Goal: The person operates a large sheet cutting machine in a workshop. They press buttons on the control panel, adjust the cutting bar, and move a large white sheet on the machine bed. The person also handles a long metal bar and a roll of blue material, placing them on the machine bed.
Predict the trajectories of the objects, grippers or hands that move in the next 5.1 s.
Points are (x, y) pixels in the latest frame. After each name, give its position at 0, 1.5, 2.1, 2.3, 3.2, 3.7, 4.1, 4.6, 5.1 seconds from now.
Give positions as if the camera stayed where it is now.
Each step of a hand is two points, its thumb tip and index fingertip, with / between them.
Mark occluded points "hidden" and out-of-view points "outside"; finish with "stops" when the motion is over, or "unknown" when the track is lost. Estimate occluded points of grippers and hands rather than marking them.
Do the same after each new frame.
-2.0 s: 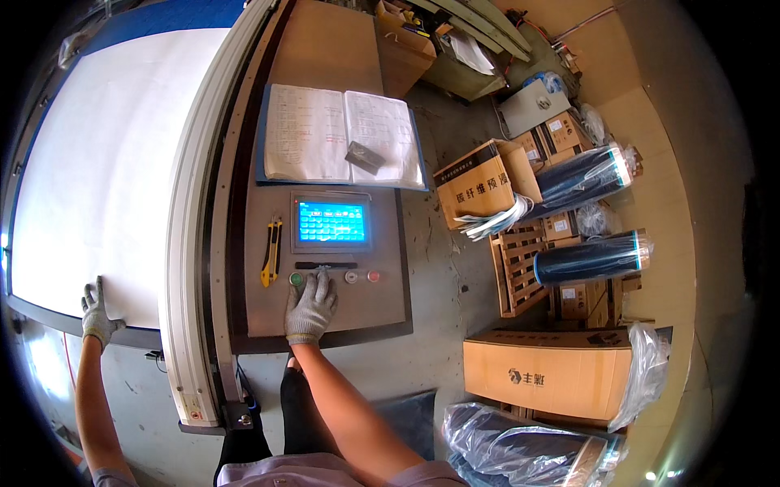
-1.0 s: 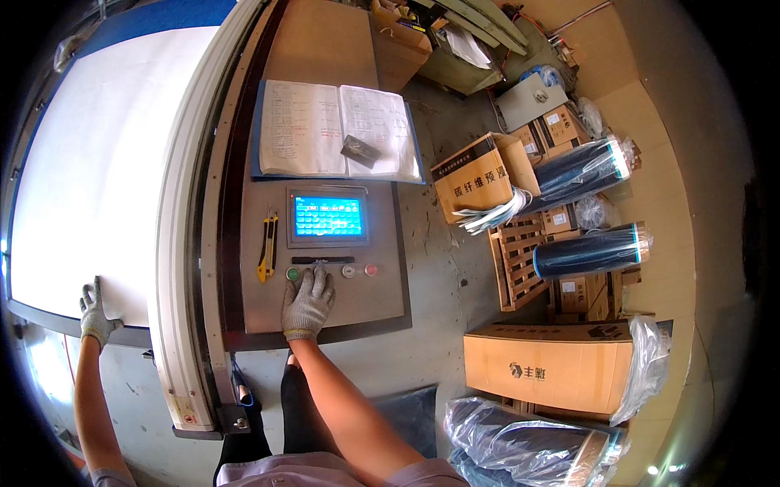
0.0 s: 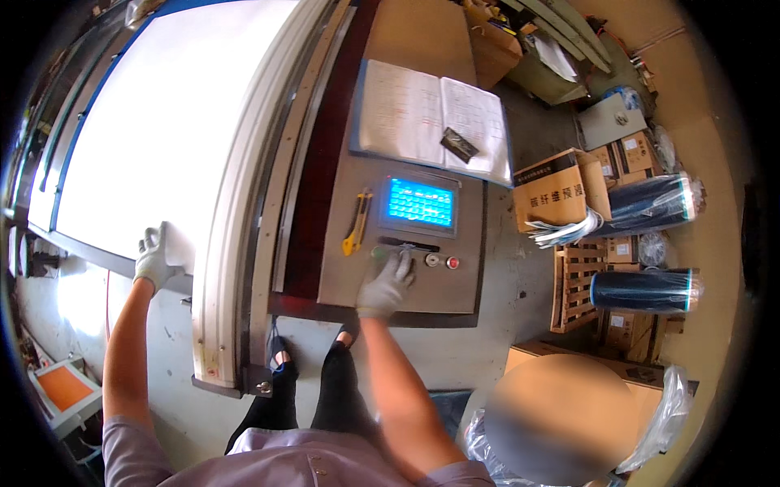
left hand: (177, 275)/(162, 223) (146, 251)/(150, 255) stops
right hand: (376, 260)/(396, 253) (293, 291)/(291, 273) (292, 292)/(287, 280) (292, 293)/(287, 279) (290, 296)/(286, 286) (292, 297)/(287, 286) (294, 297)/(291, 285) (307, 296)/(303, 278) (309, 293)/(305, 279)

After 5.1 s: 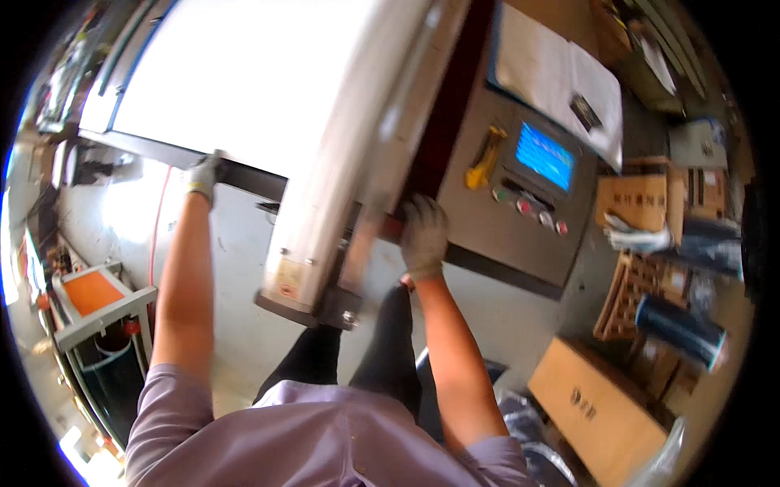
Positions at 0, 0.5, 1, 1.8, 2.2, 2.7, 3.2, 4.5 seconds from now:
bundle of long black strips: (127, 34) (127, 34) (127, 34) (127, 34) (127, 34) (127, 34) (127, 29) (106, 58)
left hand: (219, 149)/(221, 153) (233, 269)/(228, 272) (252, 414)/(254, 417) (114, 293)/(122, 301) (99, 269)/(106, 278) (75, 150)/(79, 152) (112, 87)/(119, 89) (112, 73)/(114, 67)
right hand: (410, 222)/(409, 206) (409, 205)/(419, 190) (278, 210)/(290, 195) (153, 174)/(160, 168) (112, 161)/(118, 158) (103, 111)/(107, 111) (120, 89)/(124, 94) (94, 109)/(96, 100)

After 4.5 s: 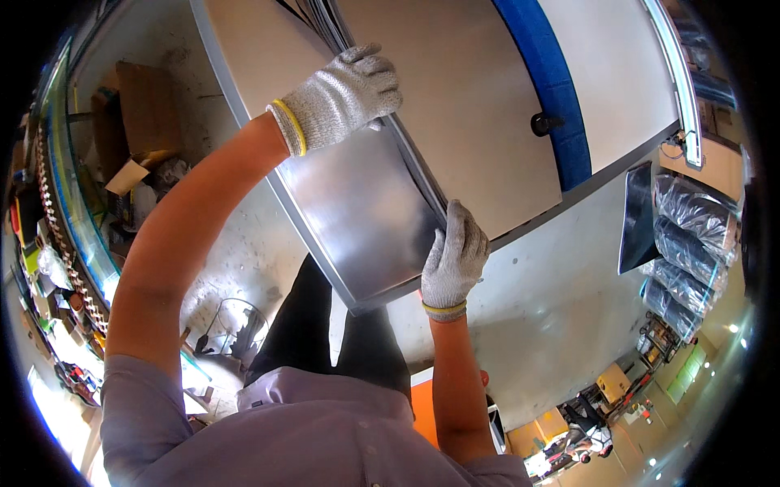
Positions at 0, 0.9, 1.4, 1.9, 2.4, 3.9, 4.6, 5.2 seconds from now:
bundle of long black strips: (363, 80) (352, 27) (369, 24) (377, 32) (360, 51) (369, 24) (321, 14) (313, 26)
left hand: (375, 123)/(398, 100) (389, 118)/(402, 105) (387, 161)/(385, 123) (371, 123)/(394, 78) outside outside outside outside
right hand: (439, 228)/(456, 199) (458, 234)/(462, 209) (464, 242)/(466, 217) (469, 260)/(471, 232) (507, 291)/(514, 275) (521, 289)/(528, 274) (533, 287)/(542, 276) (537, 291)/(543, 282)

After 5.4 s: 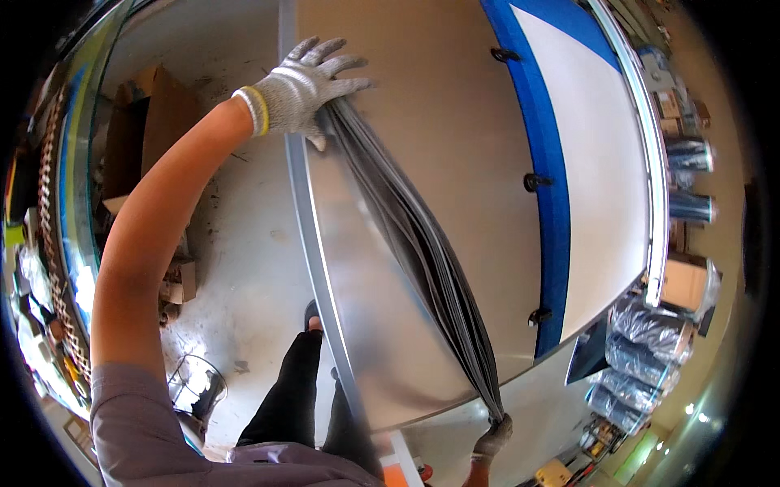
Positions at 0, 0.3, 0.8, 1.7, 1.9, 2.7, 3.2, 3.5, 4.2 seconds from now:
bundle of long black strips: (420, 243) (428, 238) (429, 237) (443, 307) (443, 307) (435, 315) (430, 316) (427, 316) (429, 266)
left hand: (317, 141)/(369, 80) (336, 116)/(365, 94) (334, 107)/(374, 81) (446, 327)/(477, 307) (446, 323)/(485, 311) (449, 337)/(484, 326) (448, 335)/(483, 326) (447, 333)/(482, 325) (440, 306)/(466, 296)
right hand: (497, 421)/(504, 415) (501, 420)/(501, 413) (504, 421)/(501, 414) (490, 424)/(505, 415) (490, 424)/(501, 417) (499, 424)/(508, 418) (502, 420)/(504, 414) (503, 420)/(504, 414) (475, 416)/(492, 404)

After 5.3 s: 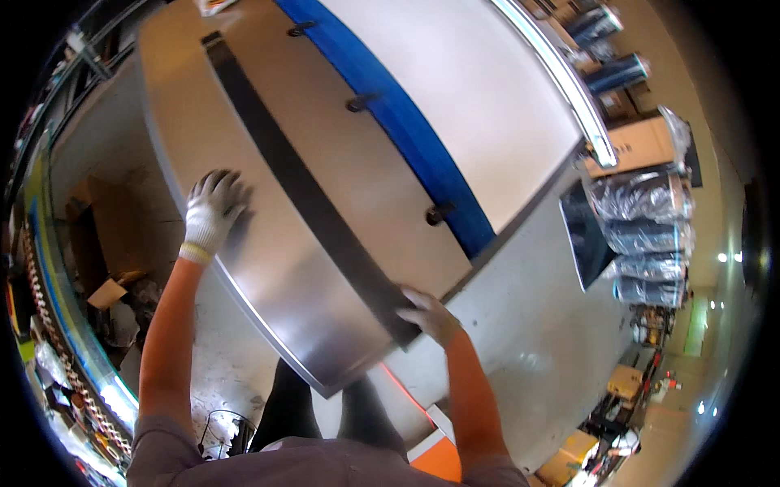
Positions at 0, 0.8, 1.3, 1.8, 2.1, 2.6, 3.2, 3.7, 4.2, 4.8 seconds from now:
bundle of long black strips: (299, 185) (254, 171) stops
large white sheet with glossy dark underside: (469, 85) (469, 85) (469, 85) (469, 85) (461, 87) (457, 94) (482, 66) (491, 59) (491, 61) (465, 91)
left hand: (239, 206)/(235, 174) (513, 338)/(500, 336) (571, 261)/(560, 257) (535, 221)/(525, 222) (482, 234)/(476, 233) (509, 210)/(490, 216) (569, 169)/(574, 141) (583, 159)/(589, 134) (585, 158)/(590, 133) (523, 212)/(512, 211)
right hand: (399, 312)/(399, 287) (537, 372)/(537, 376) (570, 317)/(572, 320) (591, 225)/(590, 226) (563, 173)/(563, 171) (537, 153)/(536, 153) (536, 152)/(532, 150) (539, 153)/(536, 152) stops

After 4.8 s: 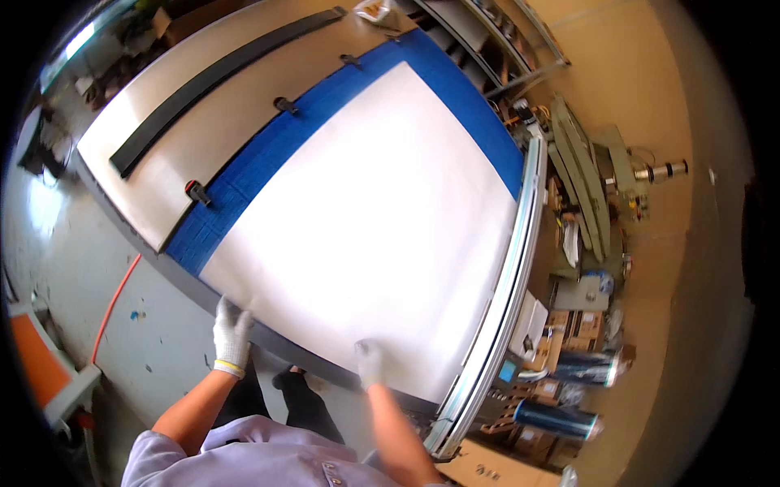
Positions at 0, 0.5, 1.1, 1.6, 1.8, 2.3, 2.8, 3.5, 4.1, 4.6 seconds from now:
large white sheet with glossy dark underside: (378, 231) (410, 259) stops
left hand: (246, 315)/(240, 299) (296, 359)/(299, 354) (403, 391)/(392, 401) (410, 376)/(415, 362) (409, 374)/(416, 362) (400, 373)/(406, 360) (371, 365)/(381, 352) (381, 367)/(389, 355) (407, 374)/(414, 361) (408, 373)/(411, 360)
right hand: (357, 344)/(358, 346) (353, 342)/(353, 344) (476, 413)/(476, 418) (485, 399)/(484, 403) (483, 399)/(482, 402) (480, 401)/(479, 404) (479, 402)/(478, 404) (479, 401)/(480, 404) (482, 396)/(479, 401) (481, 395)/(477, 398)

